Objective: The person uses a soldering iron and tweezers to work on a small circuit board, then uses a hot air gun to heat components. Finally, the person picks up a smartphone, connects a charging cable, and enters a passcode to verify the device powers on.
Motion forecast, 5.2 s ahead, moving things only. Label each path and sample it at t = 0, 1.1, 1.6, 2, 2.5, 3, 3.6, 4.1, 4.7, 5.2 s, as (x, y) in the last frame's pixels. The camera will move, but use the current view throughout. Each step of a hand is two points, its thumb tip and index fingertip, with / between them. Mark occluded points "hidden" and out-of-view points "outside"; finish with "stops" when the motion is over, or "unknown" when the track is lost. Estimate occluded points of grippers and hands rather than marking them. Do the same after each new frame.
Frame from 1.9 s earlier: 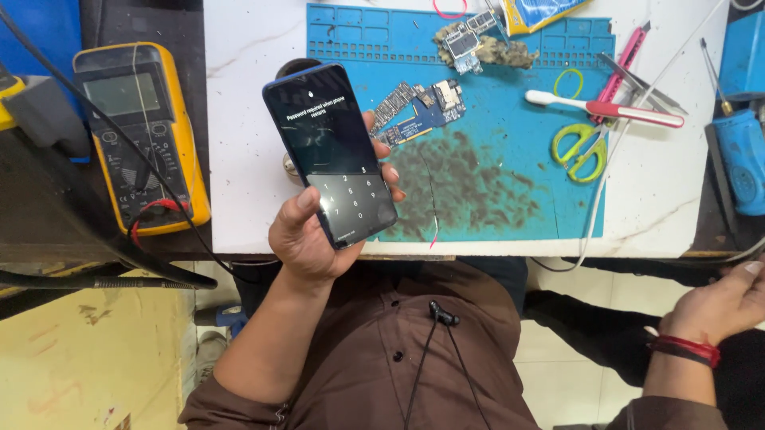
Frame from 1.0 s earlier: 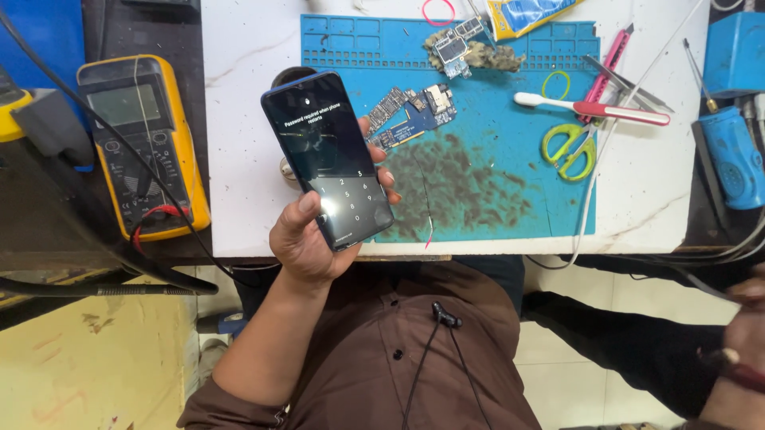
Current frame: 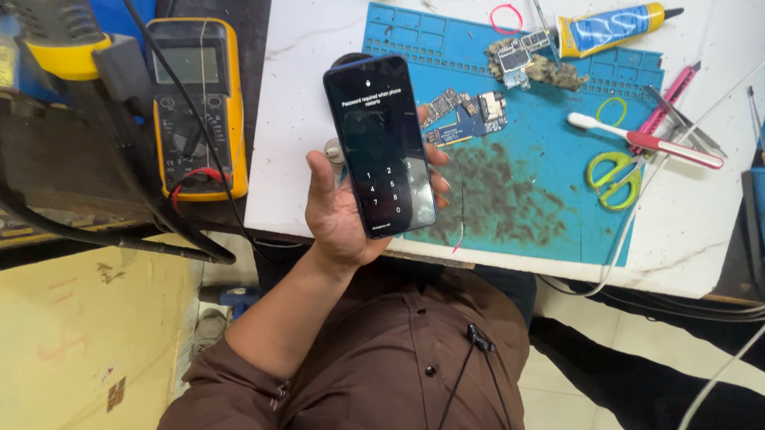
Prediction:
blue-edged smartphone: (380, 146) (390, 161) (377, 164) (372, 164) (360, 159) (374, 148) (396, 135) (399, 147) (389, 139) (387, 140)
white charging cable: (723, 373) (531, 298) (509, 287) (491, 318) (489, 336) (473, 305) (443, 283) (436, 284) (425, 247) (421, 242)
left hand: (303, 155)/(420, 118) (283, 151)/(406, 108) (273, 161)/(391, 109) (279, 160)/(389, 111) (294, 165)/(383, 110) (297, 165)/(396, 98) (332, 122)/(432, 109) (335, 130)/(436, 126) (308, 137)/(423, 105) (305, 150)/(422, 130)
right hand: (527, 372)/(525, 378) (486, 282)/(506, 270) (446, 263)/(473, 255) (436, 264)/(450, 273) (442, 262)/(435, 262) (439, 244)/(455, 236) (498, 298)/(486, 265) (454, 118)/(475, 96) (423, 251)/(453, 250) (421, 246)/(436, 247)

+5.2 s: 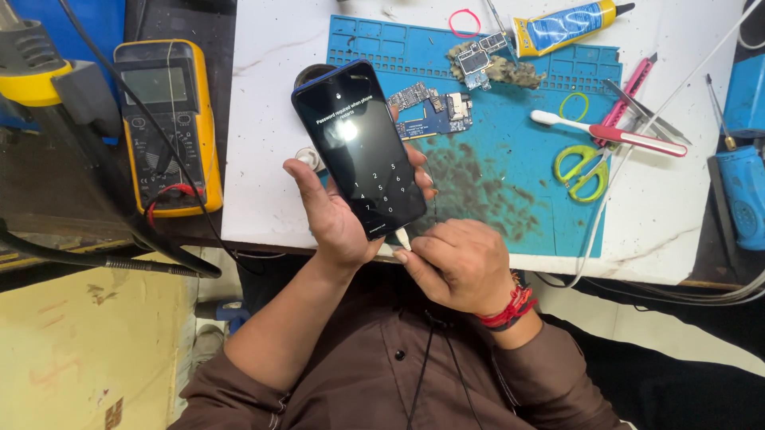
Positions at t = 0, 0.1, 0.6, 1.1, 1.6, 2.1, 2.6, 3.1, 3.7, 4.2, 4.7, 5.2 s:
blue-edged smartphone: (359, 149) (356, 147) (362, 151) (361, 151) (362, 153) (360, 151) (361, 154) (360, 152) (366, 154) (367, 152) (369, 160) (372, 159)
white charging cable: (406, 246) (408, 241) (406, 249) (407, 248) (408, 250) (405, 244) (406, 248) (406, 247) (409, 248) (417, 265) (417, 274) (416, 267)
left hand: (278, 165)/(393, 136) (279, 164)/(394, 140) (272, 172)/(401, 151) (273, 170)/(400, 155) (275, 172)/(399, 152) (273, 173)/(400, 156) (270, 172)/(398, 149) (269, 173)/(396, 153) (275, 175)/(401, 155) (276, 173)/(404, 154) (279, 182)/(406, 154) (278, 183)/(411, 150)
right hand: (402, 250)/(417, 250) (405, 246)/(418, 248) (400, 257)/(415, 253) (400, 259)/(416, 253) (403, 258)/(416, 254) (402, 252)/(416, 253) (403, 255)/(415, 256) (402, 254)/(413, 253) (406, 255)/(422, 250) (398, 283)/(420, 244) (398, 301)/(427, 234) (389, 299)/(414, 240)

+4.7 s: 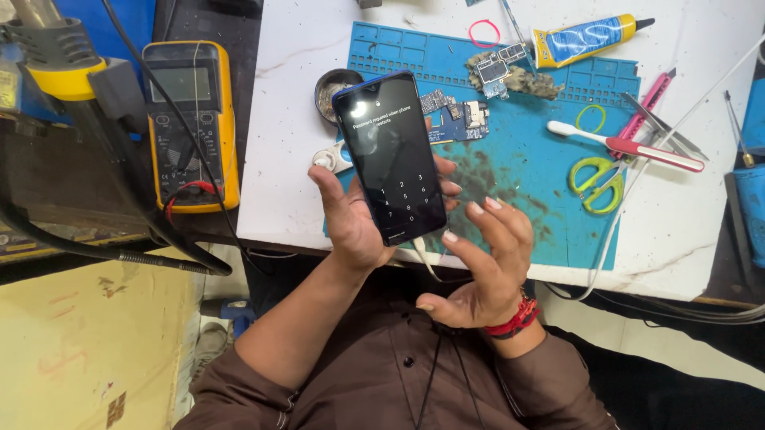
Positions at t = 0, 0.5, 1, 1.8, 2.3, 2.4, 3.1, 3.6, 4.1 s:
white charging cable: (433, 272) (432, 265) (432, 263) (431, 267) (432, 266) (431, 266) (429, 259) (423, 246) (421, 245)
left hand: (303, 175)/(426, 154) (302, 177)/(431, 150) (307, 174)/(431, 142) (308, 174)/(430, 144) (306, 173)/(434, 146) (307, 173)/(433, 146) (303, 173)/(432, 142) (301, 175)/(425, 144) (301, 176)/(420, 136)
right hand: (412, 298)/(444, 234) (403, 297)/(431, 238) (404, 300)/(435, 239) (410, 288)/(443, 242) (417, 272)/(448, 253) (418, 272)/(447, 255) (417, 261)/(441, 253) (419, 250)/(433, 255) (415, 251)/(431, 252)

